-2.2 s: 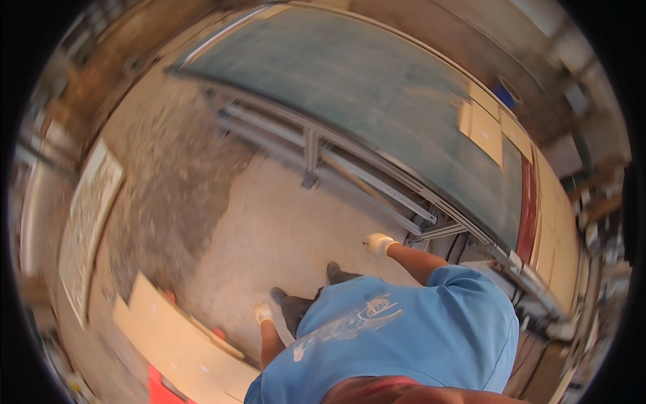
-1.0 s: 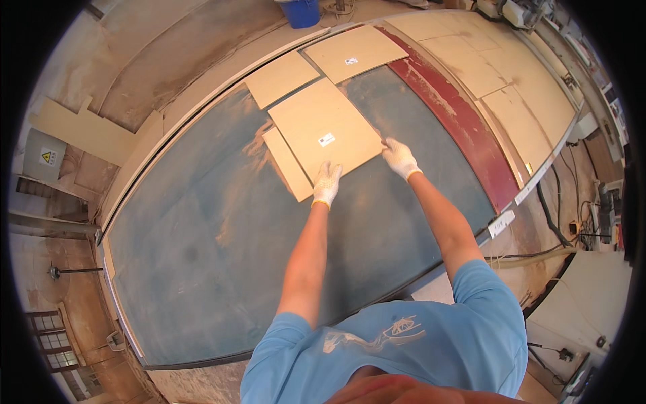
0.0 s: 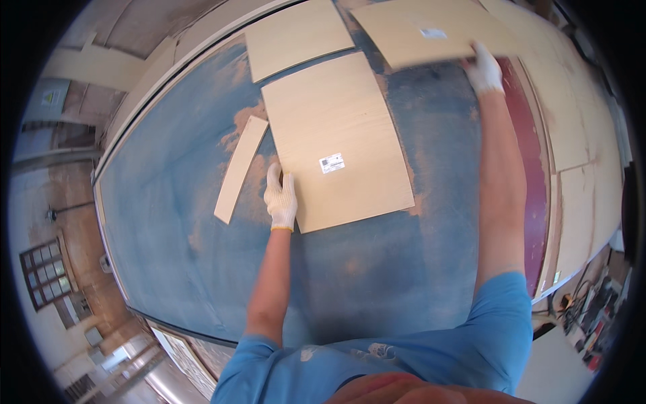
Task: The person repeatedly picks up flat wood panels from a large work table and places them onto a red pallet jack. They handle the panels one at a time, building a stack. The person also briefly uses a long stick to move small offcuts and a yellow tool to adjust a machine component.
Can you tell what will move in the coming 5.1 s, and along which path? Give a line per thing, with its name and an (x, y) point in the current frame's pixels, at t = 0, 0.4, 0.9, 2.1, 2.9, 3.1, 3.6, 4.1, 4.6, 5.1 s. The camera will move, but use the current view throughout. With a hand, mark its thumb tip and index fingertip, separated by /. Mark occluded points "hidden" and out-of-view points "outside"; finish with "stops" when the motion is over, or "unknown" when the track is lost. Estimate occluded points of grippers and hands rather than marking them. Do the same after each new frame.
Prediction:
large labeled wood panel: (338, 141) (298, 146) (297, 82) (204, 332) outside outside outside outside stops
labeled wood panel: (429, 28) (391, 145) (354, 163) (311, 288) (200, 373) (216, 400) outside outside outside outside
left hand: (289, 175)/(276, 165) (257, 178)/(263, 176) (288, 197)/(292, 193) (228, 355)/(236, 341) outside outside outside outside outside/(248, 403) outside/(247, 403)
right hand: (473, 43)/(473, 40) (457, 130)/(450, 126) (408, 134)/(407, 135) (377, 321)/(362, 304) (188, 369)/(188, 363) (204, 391)/(204, 388) outside outside outside outside

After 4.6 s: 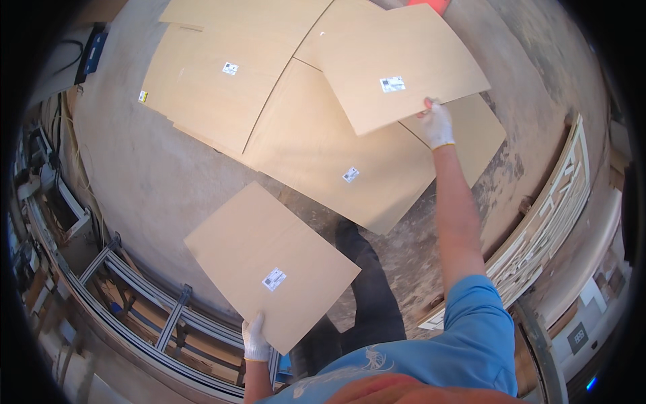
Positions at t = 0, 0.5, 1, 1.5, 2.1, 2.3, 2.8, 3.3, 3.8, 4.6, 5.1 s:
large labeled wood panel: (271, 263) (290, 242) (295, 195) (298, 157) (300, 139) (298, 136) stops
labeled wood panel: (402, 66) (374, 50) (377, 55) (379, 59) (369, 70) (364, 67) (350, 51) stops
square wood offcut: (111, 333) (111, 333) (111, 333) (111, 333) (111, 333) (111, 333) (111, 333) (111, 333) (111, 333) (111, 333) outside
left hand: (261, 314)/(258, 304) (283, 303)/(284, 295) (284, 253)/(283, 244) (254, 170)/(243, 168) (297, 191)/(295, 201) (291, 186)/(291, 196) (293, 242)/(289, 244) (294, 306)/(295, 304) (278, 365)/(281, 361) (286, 398)/(290, 396) (246, 393)/(243, 389)
right hand: (429, 96)/(428, 94) (411, 54)/(411, 53) (421, 59)/(420, 58) (434, 59)/(434, 57) (407, 72)/(415, 70) (405, 69)/(408, 67) (406, 175)/(406, 178) (377, 282)/(378, 273) (301, 316)/(306, 314) (260, 371)/(261, 366) (255, 399)/(246, 397)

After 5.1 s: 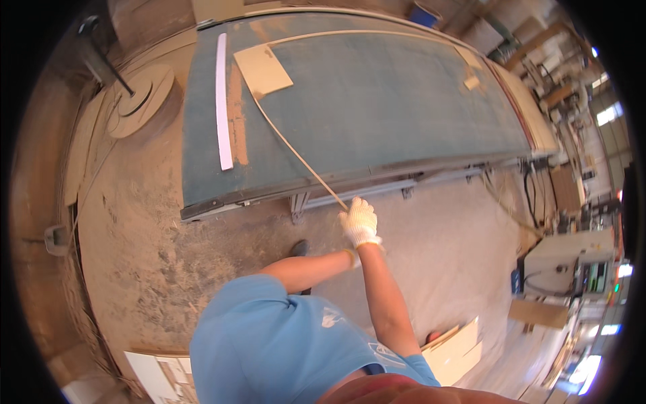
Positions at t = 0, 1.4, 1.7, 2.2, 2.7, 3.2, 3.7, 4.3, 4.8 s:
rectangular wood offcut: (262, 71) (357, 205) (349, 197) (347, 170) (373, 217) (366, 292) (290, 374) outside outside
square wood offcut: (468, 58) hidden hidden hidden hidden (487, 87) (486, 131) (476, 192) (447, 276)
long wood strip: (353, 31) hidden (385, 91) (380, 98) (402, 118) (411, 153) (406, 163) (358, 183) (361, 226)
left hand: (376, 236)/(381, 240) (334, 203)/(343, 194) (315, 189)/(315, 170) (313, 155)/(302, 143) (336, 204)/(335, 205) (365, 227)/(358, 228) (363, 245)/(354, 241) (324, 258)/(317, 256) (296, 321)/(289, 318)
right hand: (345, 213)/(358, 200) (187, 360)/(184, 358) outside (306, 231)/(307, 228) (353, 229)/(354, 226) (334, 287)/(338, 286) (273, 340)/(278, 340) outside (264, 398)/(272, 396)

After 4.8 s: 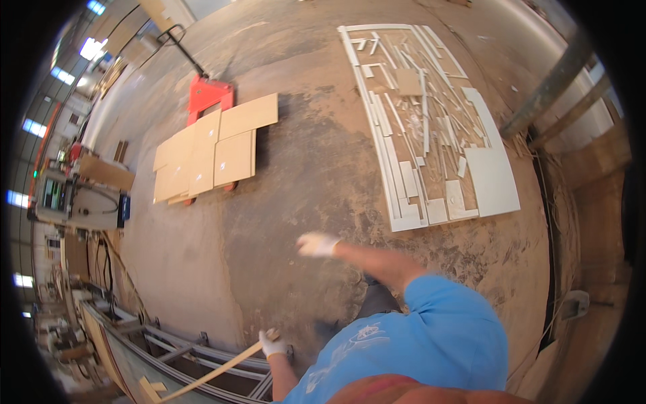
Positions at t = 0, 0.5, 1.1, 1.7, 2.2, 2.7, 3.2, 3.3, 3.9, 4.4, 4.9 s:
square wood offcut: (149, 389) outside outside outside (175, 399) (186, 398) (185, 396) (187, 397) (203, 377) (204, 352) (223, 261)
long wood strip: (214, 374) (212, 366) (235, 357) (256, 341) (386, 252) hidden hidden hidden hidden hidden hidden
medium wood strip: hidden hidden hidden hidden outside outside (231, 385) (230, 378) (233, 356) (272, 302) (411, 264)
short thin wood stick: hidden hidden outside hidden hidden hidden outside outside outside (152, 364) (160, 276)
left hand: (261, 328)/(267, 331) (312, 328)/(310, 319) (204, 377)/(209, 373) (219, 366)/(222, 367) (217, 393)/(217, 394) (228, 388)/(228, 394) (243, 363)/(246, 360) (243, 353)/(246, 349) (214, 383)/(221, 376) (214, 364)/(221, 366) (217, 286)/(219, 285)
right hand: (302, 252)/(298, 244) (264, 327)/(261, 321) (339, 258)/(330, 253) (323, 283)/(316, 277) (451, 282)/(453, 277) (437, 200)/(447, 193) (231, 335)/(227, 330) (232, 358)/(226, 349) (238, 344)/(235, 337) (290, 310)/(294, 305) (406, 268)/(411, 269)

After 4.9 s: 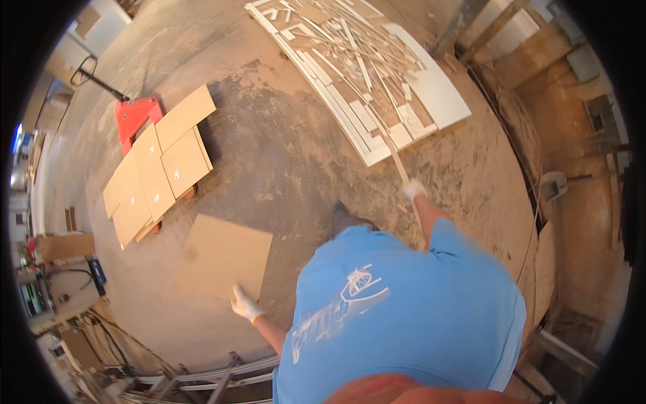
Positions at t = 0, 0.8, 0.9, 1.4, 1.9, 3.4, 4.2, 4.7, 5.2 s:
square wood offcut: (227, 259) (228, 104) (234, 91) (255, 65) (261, 54) (290, 25) (323, 24) stops
medium wood strip: (406, 182) (395, 113) (394, 104) (390, 62) hidden hidden hidden hidden hidden
short thin wood stick: (169, 311) (194, 52) (203, 34) (242, 13) (254, 3) outside (256, 53) (308, 4) (329, 44)
left hand: (235, 287)/(234, 286) (221, 98)/(220, 105) (227, 82)/(225, 89) (250, 50)/(246, 57) (257, 32)/(254, 39) outside (289, 13)/(282, 17) (296, 16)/(293, 21) (310, 47)/(307, 48)
right hand: (403, 187)/(407, 187) (395, 119)/(394, 122) (393, 110)/(392, 113) (395, 68)/(396, 69) (375, 73)/(375, 77) outside (231, 52)/(230, 52) (277, 8)/(281, 14) (284, 85)/(282, 88)

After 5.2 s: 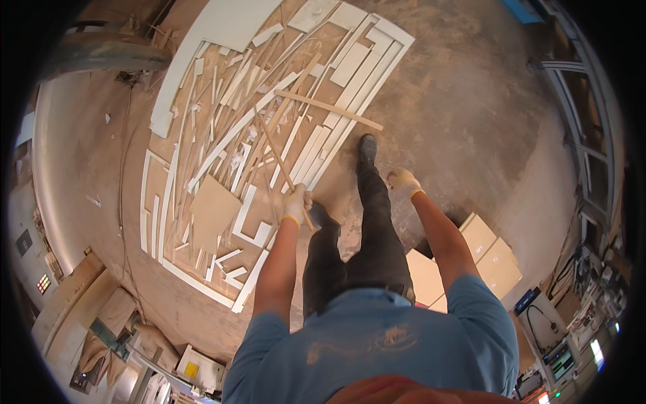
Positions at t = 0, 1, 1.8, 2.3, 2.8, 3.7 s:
short thin wood stick: (278, 160) (279, 101) hidden hidden hidden hidden
left hand: (303, 183)/(305, 187) (288, 146)/(281, 136) (413, 98)/(404, 97) (453, 36)/(448, 39) outside (599, 105)/(600, 101)
right hand: (388, 179)/(388, 180) (357, 164)/(351, 158) (473, 189)/(469, 184) (548, 103)/(545, 107) (550, 106)/(544, 107) (538, 106)/(534, 105)

